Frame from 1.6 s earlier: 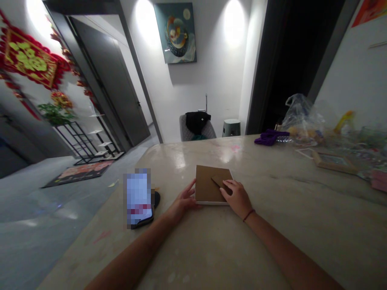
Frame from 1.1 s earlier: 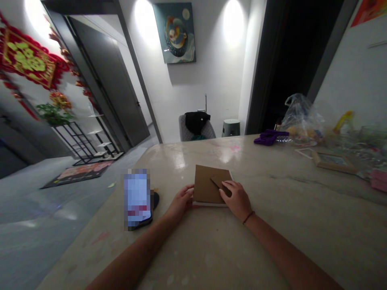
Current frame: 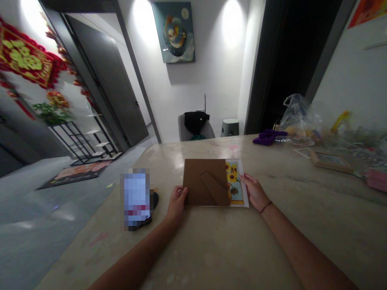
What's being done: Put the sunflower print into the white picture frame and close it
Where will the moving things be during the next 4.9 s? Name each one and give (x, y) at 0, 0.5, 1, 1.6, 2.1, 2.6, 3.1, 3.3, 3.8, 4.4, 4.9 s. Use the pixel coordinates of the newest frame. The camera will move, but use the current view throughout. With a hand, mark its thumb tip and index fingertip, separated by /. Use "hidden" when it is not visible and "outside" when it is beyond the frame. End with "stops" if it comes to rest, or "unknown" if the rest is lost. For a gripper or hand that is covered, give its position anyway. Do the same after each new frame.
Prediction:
brown backing board with stand: (206, 182) (203, 181) (199, 178) (198, 177) (204, 179) (252, 180) stops
white picture frame: (227, 184) (231, 182) (238, 179) (216, 197) (211, 198) stops
sunflower print: (231, 183) (233, 181) (238, 179) (215, 197) (211, 198) (211, 198) (211, 198) (210, 196) (209, 194) (204, 193) (211, 192)
left hand: (189, 188)/(187, 189) (185, 186)/(183, 188) (182, 186)/(180, 187) (180, 186)/(179, 187) (185, 186)/(185, 188) (188, 196)/(190, 193) (189, 196)/(188, 187) (194, 195)/(188, 186) (196, 195)/(192, 187) stops
right hand: (238, 177)/(236, 175) (244, 176)/(243, 173) (251, 174)/(249, 172) (230, 181)/(228, 187) (224, 181)/(223, 179) (274, 176)/(268, 176) (235, 181)/(234, 183) (223, 191)/(225, 190) (219, 190)/(220, 186) (212, 191)/(209, 186) (227, 186)/(225, 178)

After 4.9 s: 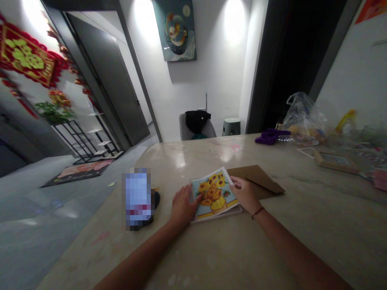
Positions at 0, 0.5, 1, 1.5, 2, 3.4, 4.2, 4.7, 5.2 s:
brown backing board with stand: (255, 182) (255, 182) (255, 182) (255, 182) (255, 182) (255, 182) (255, 164) (213, 182) (210, 196)
sunflower print: (214, 193) (211, 180) (207, 176) (209, 174) (202, 176) (209, 197) (211, 195) (206, 201) hidden
left hand: (199, 196)/(193, 185) (196, 191)/(199, 191) (194, 190)/(196, 190) (198, 195)/(201, 192) (190, 187)/(191, 191) (195, 196)/(189, 186) (206, 216)/(192, 191) (209, 221)/(193, 190) (208, 221)/(192, 192)
right hand: (229, 186)/(227, 178) (232, 178)/(233, 168) (216, 198)/(208, 191) (229, 189)/(221, 185) (216, 190)/(217, 190) (218, 200)/(220, 184) (261, 171)/(260, 168) (221, 186)/(220, 183) (218, 196)/(219, 187)

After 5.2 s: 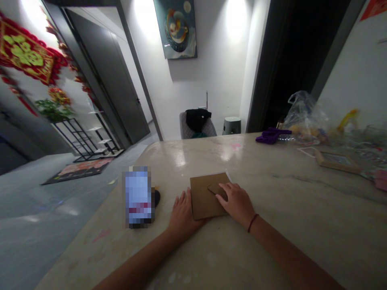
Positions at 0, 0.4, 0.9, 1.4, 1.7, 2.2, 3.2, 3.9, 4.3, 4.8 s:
brown backing board with stand: (211, 195) (216, 192) (215, 193) (215, 194) (215, 194) (214, 193) (214, 187) (214, 181) stops
white picture frame: (215, 194) (215, 194) (215, 194) (215, 194) (215, 194) (215, 195) (214, 189) (214, 182) stops
left hand: (209, 219)/(193, 190) (209, 215)/(194, 190) (209, 215)/(200, 193) (212, 218)/(205, 193) (212, 218)/(207, 194) (212, 217)/(205, 193) (206, 207)/(207, 199) (201, 201)/(198, 189) (191, 189)/(191, 190) (190, 189)/(181, 201)
right hand: (218, 195)/(220, 186) (221, 192)/(221, 188) (218, 196)/(217, 191) (219, 196)/(217, 191) (216, 197)/(217, 186) (218, 195)/(222, 182) (232, 198)/(227, 181) (228, 197)/(229, 178) (238, 179)/(240, 168) (240, 178)/(251, 189)

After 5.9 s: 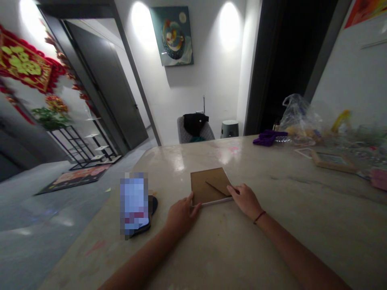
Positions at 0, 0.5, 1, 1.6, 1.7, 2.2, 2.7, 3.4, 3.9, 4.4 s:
brown backing board with stand: (211, 185) (220, 178) hidden hidden hidden hidden hidden hidden hidden hidden
white picture frame: (211, 187) (220, 179) (213, 184) (211, 182) (212, 183) (212, 183) (211, 177) (205, 180) (213, 184) (218, 186)
sunflower print: hidden hidden (213, 184) (210, 181) (211, 182) (211, 182) (211, 176) (205, 180) (213, 183) (218, 186)
left hand: (198, 203)/(193, 193) (205, 212)/(208, 198) (198, 197)/(192, 186) (193, 195)/(190, 202) (183, 186)/(185, 203) (190, 193)/(188, 188) (196, 199)/(191, 186) (191, 203)/(201, 190) (198, 208)/(204, 196) (212, 224)/(216, 204)
right hand: (230, 185)/(232, 194) (226, 188)/(228, 187) (217, 205)/(211, 193) (229, 185)/(232, 182) (247, 173)/(244, 192) (232, 184)/(236, 191) (228, 190)/(228, 185) (222, 191)/(216, 179) (229, 180)/(221, 180) unknown

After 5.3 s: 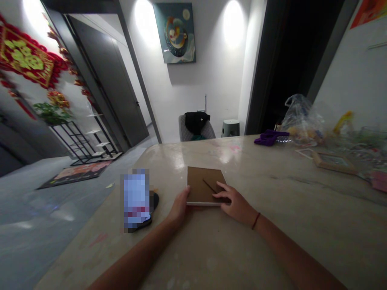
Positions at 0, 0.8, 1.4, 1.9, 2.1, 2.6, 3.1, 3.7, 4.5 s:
brown backing board with stand: (206, 184) (216, 191) (216, 191) (216, 190) (215, 188) (211, 191) (214, 192) (207, 188) (204, 185)
white picture frame: (206, 187) (216, 193) (216, 193) (216, 193) (216, 193) (217, 190) (223, 189) (228, 184) (217, 195)
sunflower print: hidden hidden hidden hidden hidden hidden (234, 180) (235, 183) (220, 205)
left hand: (188, 186)/(198, 188) (202, 194)/(205, 195) (201, 193)/(202, 190) (205, 206)/(200, 184) (204, 206)/(199, 183) (202, 196)/(202, 185) (201, 194)/(196, 188) (194, 189)/(192, 184) (190, 188)/(188, 184)
right hand: (223, 203)/(213, 196) (226, 192)/(220, 185) (226, 191)/(220, 184) (226, 190)/(219, 183) (226, 190)/(219, 183) (222, 192)/(214, 185) (236, 180)/(236, 176) (241, 180)/(239, 174) (230, 183)/(230, 181)

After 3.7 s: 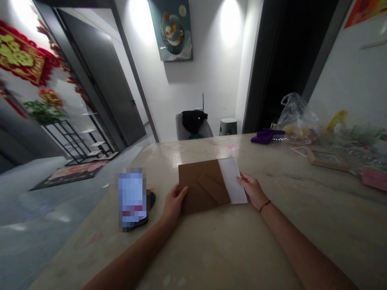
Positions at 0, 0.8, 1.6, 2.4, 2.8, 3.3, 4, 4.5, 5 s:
brown backing board with stand: (203, 186) (200, 183) (247, 175) (254, 181) stops
white picture frame: (224, 182) (213, 194) (209, 194) (206, 191) (207, 187) (207, 189) stops
sunflower print: (230, 181) (216, 203) (209, 193) (206, 191) (207, 186) (207, 187) (209, 188) (210, 184) (228, 169)
left hand: (190, 187)/(188, 183) (185, 186)/(184, 183) (192, 194)/(190, 186) (188, 194)/(185, 183) (185, 186)/(188, 183) (190, 192)/(188, 185) (194, 194)/(190, 186) (196, 194)/(189, 188) (192, 194)/(184, 182)
right hand: (236, 178)/(235, 173) (226, 181)/(226, 179) (268, 173)/(265, 167) (224, 189)/(223, 191) (228, 183)/(225, 179) (198, 209)/(201, 190) (197, 211)/(202, 192) (213, 190)/(212, 196) (244, 170)/(243, 172)

